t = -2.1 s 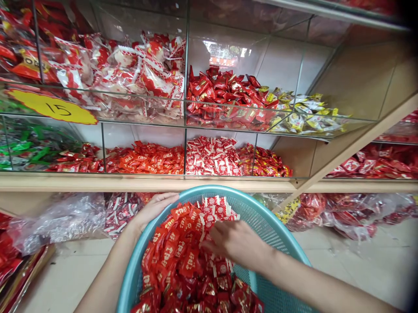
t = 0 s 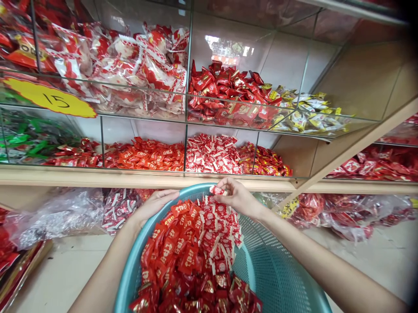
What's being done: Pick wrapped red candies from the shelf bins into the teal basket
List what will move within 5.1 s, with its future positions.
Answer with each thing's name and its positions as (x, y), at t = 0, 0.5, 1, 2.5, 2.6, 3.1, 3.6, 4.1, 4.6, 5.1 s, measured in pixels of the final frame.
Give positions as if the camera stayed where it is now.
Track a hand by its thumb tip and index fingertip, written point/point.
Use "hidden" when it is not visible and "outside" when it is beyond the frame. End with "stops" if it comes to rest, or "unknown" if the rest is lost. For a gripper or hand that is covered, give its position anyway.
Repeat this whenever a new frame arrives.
teal plastic basket: (220, 263) (219, 258) (220, 249) (222, 252) (222, 253) (221, 254) (221, 252) (221, 251) (223, 254) (222, 255)
red and white wrapped candy: (216, 190) (209, 198) hidden hidden hidden hidden hidden hidden hidden hidden
red and white wrapped candy: hidden hidden hidden (217, 185) (215, 200) (212, 201) (210, 202) hidden hidden hidden
right hand: (215, 197)/(218, 187) (211, 201)/(210, 196) (222, 160)/(220, 160) (223, 188)/(219, 183) (221, 206)/(219, 202) (219, 206)/(220, 205) (211, 207)/(212, 202) (213, 161)/(212, 157) (213, 165)/(211, 159) (215, 154)/(217, 154)

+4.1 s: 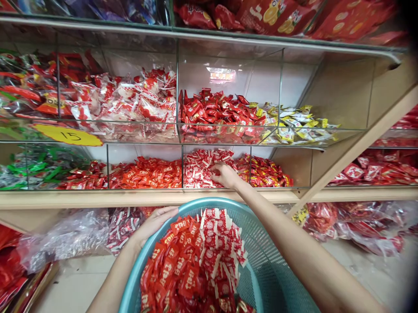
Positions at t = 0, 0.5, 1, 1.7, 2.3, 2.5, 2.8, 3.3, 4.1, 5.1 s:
teal plastic basket: (222, 271) (223, 275) (223, 276) (222, 270) (222, 271) (222, 270) (222, 267) (221, 263) (222, 269) (225, 280)
red and white wrapped candy: hidden hidden (214, 169) (210, 211) (207, 212) (207, 212) hidden hidden hidden hidden
right hand: (212, 175)/(211, 171) (212, 179)/(210, 173) (212, 169)/(215, 169) (211, 216)/(211, 209) (207, 215)/(210, 210) (206, 216)/(210, 212) (210, 183)/(209, 185) (217, 182)/(208, 181) unknown

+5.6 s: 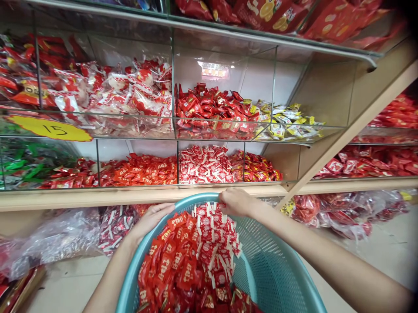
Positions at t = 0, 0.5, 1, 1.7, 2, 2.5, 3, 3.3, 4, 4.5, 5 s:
teal plastic basket: (219, 269) (219, 270) (217, 259) (218, 255) (218, 256) (218, 262) (219, 264) (218, 264) (219, 266) (217, 264) (217, 257)
red and white wrapped candy: hidden hidden hidden hidden (219, 168) (217, 186) (220, 191) (218, 195) (212, 201) (203, 205) hidden
right hand: (223, 208)/(225, 205) (216, 207)/(214, 204) (225, 171)/(221, 172) (221, 173)/(219, 169) (221, 172)/(218, 167) (221, 192)/(215, 184) (224, 196)/(218, 188) (222, 200)/(216, 192) (216, 207)/(211, 199) (203, 211)/(204, 207) (211, 176)/(208, 175)

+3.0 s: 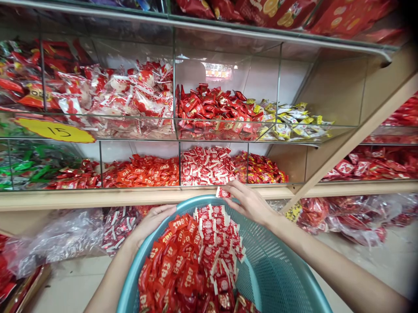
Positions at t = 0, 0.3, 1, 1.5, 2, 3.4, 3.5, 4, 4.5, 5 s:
red and white wrapped candy: (223, 193) (221, 198) (215, 203) (205, 208) hidden hidden hidden hidden hidden hidden
red and white wrapped candy: hidden hidden hidden hidden hidden (228, 187) (228, 193) (218, 206) (214, 208) hidden
right hand: (227, 199)/(220, 190) (225, 203)/(219, 195) (219, 210)/(214, 202) (206, 214)/(206, 210) (213, 177)/(211, 177) (234, 189)/(231, 184) (231, 198)/(228, 190) (218, 209)/(215, 202) (213, 211)/(211, 203) (212, 174)/(219, 178)

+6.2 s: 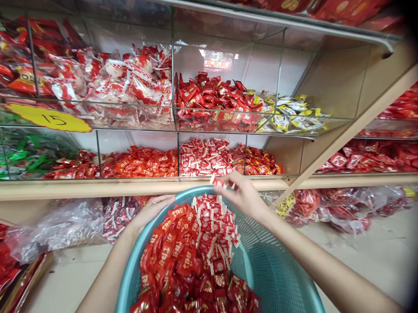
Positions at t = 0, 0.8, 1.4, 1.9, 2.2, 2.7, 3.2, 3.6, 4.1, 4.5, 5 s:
red and white wrapped candy: (217, 183) (232, 232) (227, 231) hidden hidden hidden hidden hidden hidden hidden hidden
red and white wrapped candy: hidden hidden hidden hidden hidden (213, 162) (232, 220) (225, 208) (233, 224) (226, 227) (221, 226)
right hand: (217, 187)/(220, 187) (235, 234)/(236, 235) (230, 232)/(229, 230) (225, 185)/(228, 186) (200, 167)/(210, 165) (207, 168)/(216, 169) (237, 225)/(237, 223) (227, 212)/(228, 209) (238, 227)/(238, 225) (230, 231)/(233, 230) (223, 228)/(229, 223)

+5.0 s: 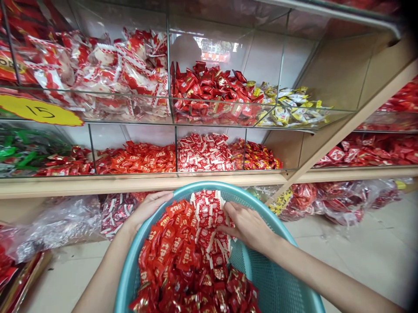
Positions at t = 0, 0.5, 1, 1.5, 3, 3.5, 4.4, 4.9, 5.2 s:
teal plastic basket: (217, 261) (218, 256) (217, 258) (219, 266) (219, 257) (216, 244) (218, 250) (218, 264) (217, 271)
red and white wrapped candy: hidden hidden hidden (213, 155) (210, 201) hidden hidden hidden hidden
red and white wrapped candy: hidden hidden hidden hidden hidden hidden (200, 162) (220, 189) (217, 250)
right hand: (222, 223)/(229, 218) (201, 165)/(206, 163) (202, 166)/(206, 165) (210, 157)/(213, 156) (211, 205)/(217, 209) (196, 167)/(203, 167) (197, 166)/(201, 167) (218, 195)/(218, 189) (225, 270)/(223, 268)

